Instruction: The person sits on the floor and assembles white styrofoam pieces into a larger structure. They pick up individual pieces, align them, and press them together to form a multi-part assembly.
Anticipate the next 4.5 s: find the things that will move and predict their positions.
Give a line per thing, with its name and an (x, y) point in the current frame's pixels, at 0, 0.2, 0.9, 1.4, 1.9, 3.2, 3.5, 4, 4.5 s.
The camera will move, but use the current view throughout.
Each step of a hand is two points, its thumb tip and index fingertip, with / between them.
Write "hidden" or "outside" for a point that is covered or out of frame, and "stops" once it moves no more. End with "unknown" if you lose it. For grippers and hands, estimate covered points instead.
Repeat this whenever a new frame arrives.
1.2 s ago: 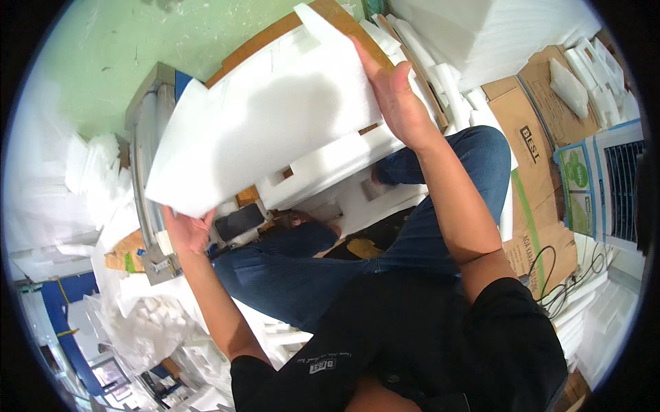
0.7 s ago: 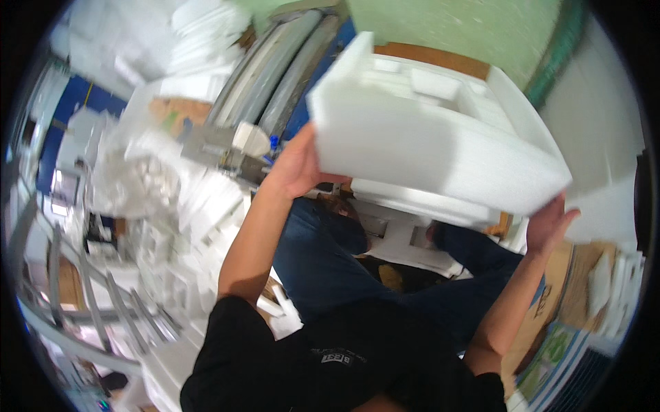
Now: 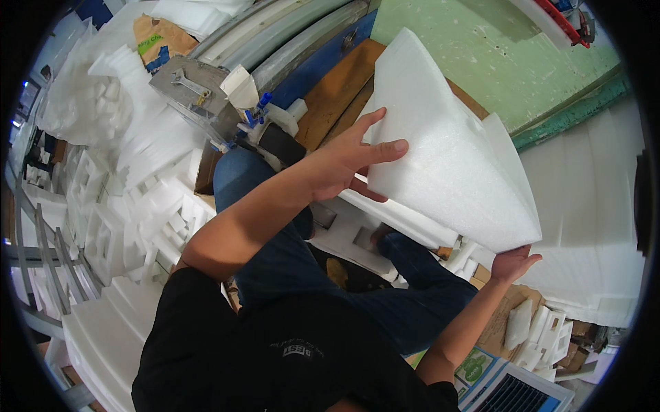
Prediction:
white foam box assembly with compartments: (454, 149) (443, 153) (414, 156) (413, 160) (415, 158) (421, 162) (425, 166) (439, 170) (458, 154)
left hand: (403, 139)/(382, 118) (381, 147)/(366, 122) (324, 128)/(333, 129) (356, 174)/(331, 136) (356, 165)/(335, 138) (361, 215)/(344, 169) (367, 237)/(369, 198) (370, 229)/(375, 212) (369, 223)/(371, 220)

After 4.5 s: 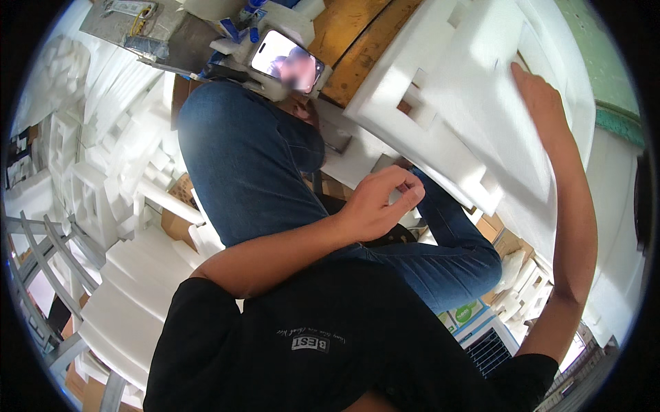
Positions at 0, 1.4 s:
white foam box assembly with compartments: (521, 113) (493, 105)
left hand: (415, 194)/(414, 184) (380, 212)/(378, 189)
right hand: (508, 85)/(504, 61) (505, 241)/(521, 232)

